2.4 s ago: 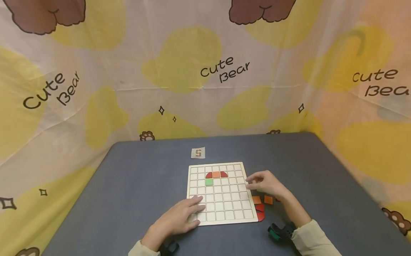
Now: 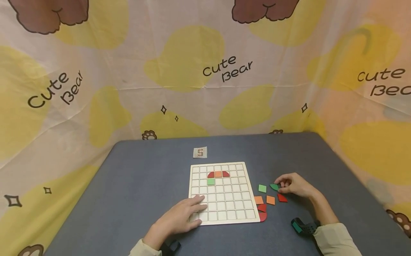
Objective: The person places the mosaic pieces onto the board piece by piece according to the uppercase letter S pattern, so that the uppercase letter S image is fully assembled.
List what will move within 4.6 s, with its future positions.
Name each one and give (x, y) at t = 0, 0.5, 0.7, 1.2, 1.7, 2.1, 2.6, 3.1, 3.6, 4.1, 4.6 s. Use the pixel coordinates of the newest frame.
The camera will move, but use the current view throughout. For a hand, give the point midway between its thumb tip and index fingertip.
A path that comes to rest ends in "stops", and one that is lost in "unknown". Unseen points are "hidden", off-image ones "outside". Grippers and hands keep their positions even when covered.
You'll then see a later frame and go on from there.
dark green quarter-circle tile: (275, 187) (273, 184) (270, 182) (262, 180) (254, 180) (249, 180) (240, 182) (232, 184) (225, 186) (219, 186) (214, 188)
right hand: (275, 189) (272, 186) (270, 184) (262, 183) (254, 183) (249, 183) (240, 185) (232, 187) (225, 189) (219, 189) (214, 190)

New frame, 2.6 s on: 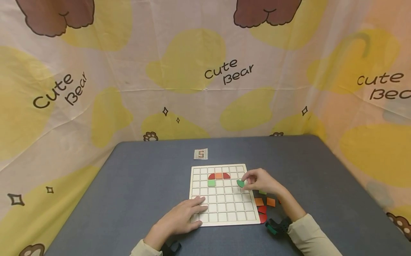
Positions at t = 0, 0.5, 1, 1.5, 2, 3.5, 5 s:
dark green quarter-circle tile: (241, 183) (232, 185) (226, 187) (219, 188) (215, 190) stops
right hand: (241, 187) (232, 189) (226, 191) (219, 191) (215, 192) (212, 193) (225, 190)

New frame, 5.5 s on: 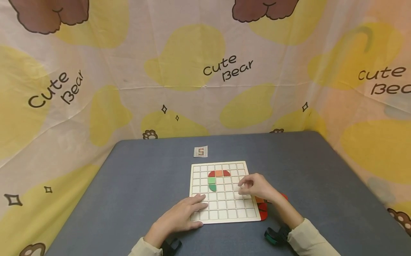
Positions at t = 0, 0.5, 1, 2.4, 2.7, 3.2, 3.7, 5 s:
orange square tile: (272, 200) (272, 200) (272, 200) (271, 197) (271, 197) (267, 193) (258, 188) (231, 184)
right hand: (237, 191) (250, 193) (262, 196) (271, 200) (271, 198) (267, 195) (258, 190) (231, 186)

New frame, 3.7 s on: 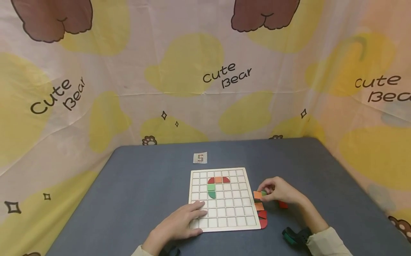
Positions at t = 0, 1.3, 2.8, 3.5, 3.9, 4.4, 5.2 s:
orange square tile: (258, 195) (230, 190) (220, 195) stops
right hand: (258, 197) (231, 193) (219, 196) (226, 194) (237, 191) (248, 191) (268, 197)

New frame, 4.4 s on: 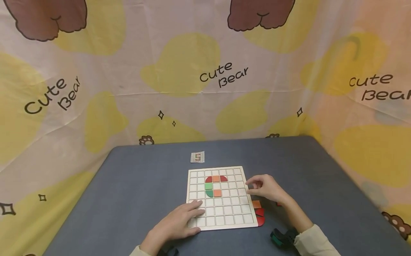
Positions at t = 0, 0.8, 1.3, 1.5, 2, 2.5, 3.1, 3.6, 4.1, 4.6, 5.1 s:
red quarter-circle tile: (279, 204) (279, 204) (279, 204) (279, 200) (279, 201) (277, 198) (262, 195) (246, 191) (236, 190) (227, 192) (225, 192)
right hand: (245, 190) (265, 194) (273, 199) (275, 201) (276, 204) (273, 201) (259, 197) (244, 194) (232, 192) (224, 193) (221, 194)

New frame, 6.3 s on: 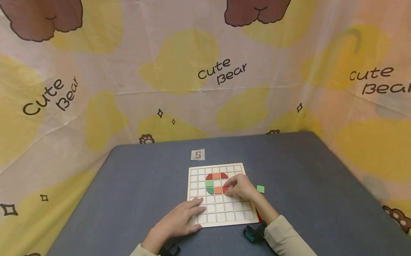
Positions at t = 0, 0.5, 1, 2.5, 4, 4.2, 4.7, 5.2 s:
light green square tile: (261, 189) (261, 189) (261, 189) (261, 189) (245, 189) (240, 190) (233, 193) (229, 196)
right hand: (222, 191) (231, 186) (246, 183) (261, 192) (245, 192) (241, 192) (233, 195) (228, 198)

